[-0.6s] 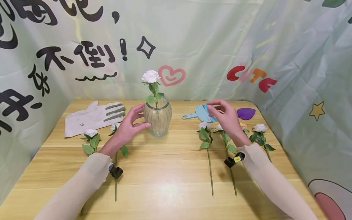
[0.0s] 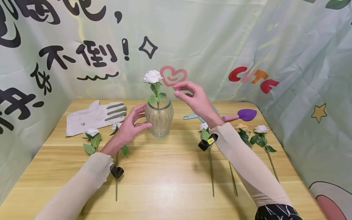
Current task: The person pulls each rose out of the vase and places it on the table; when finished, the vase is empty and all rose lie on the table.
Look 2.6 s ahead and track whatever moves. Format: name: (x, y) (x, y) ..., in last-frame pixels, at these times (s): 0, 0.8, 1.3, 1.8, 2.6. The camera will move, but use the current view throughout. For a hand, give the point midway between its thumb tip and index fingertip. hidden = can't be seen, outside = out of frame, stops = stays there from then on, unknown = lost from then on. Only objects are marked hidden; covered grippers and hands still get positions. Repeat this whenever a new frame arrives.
white rose: (156, 92) (152, 94) (164, 81) (201, 52) (206, 120)
right hand: (177, 89) (150, 95) (163, 79) (205, 45) (210, 108)

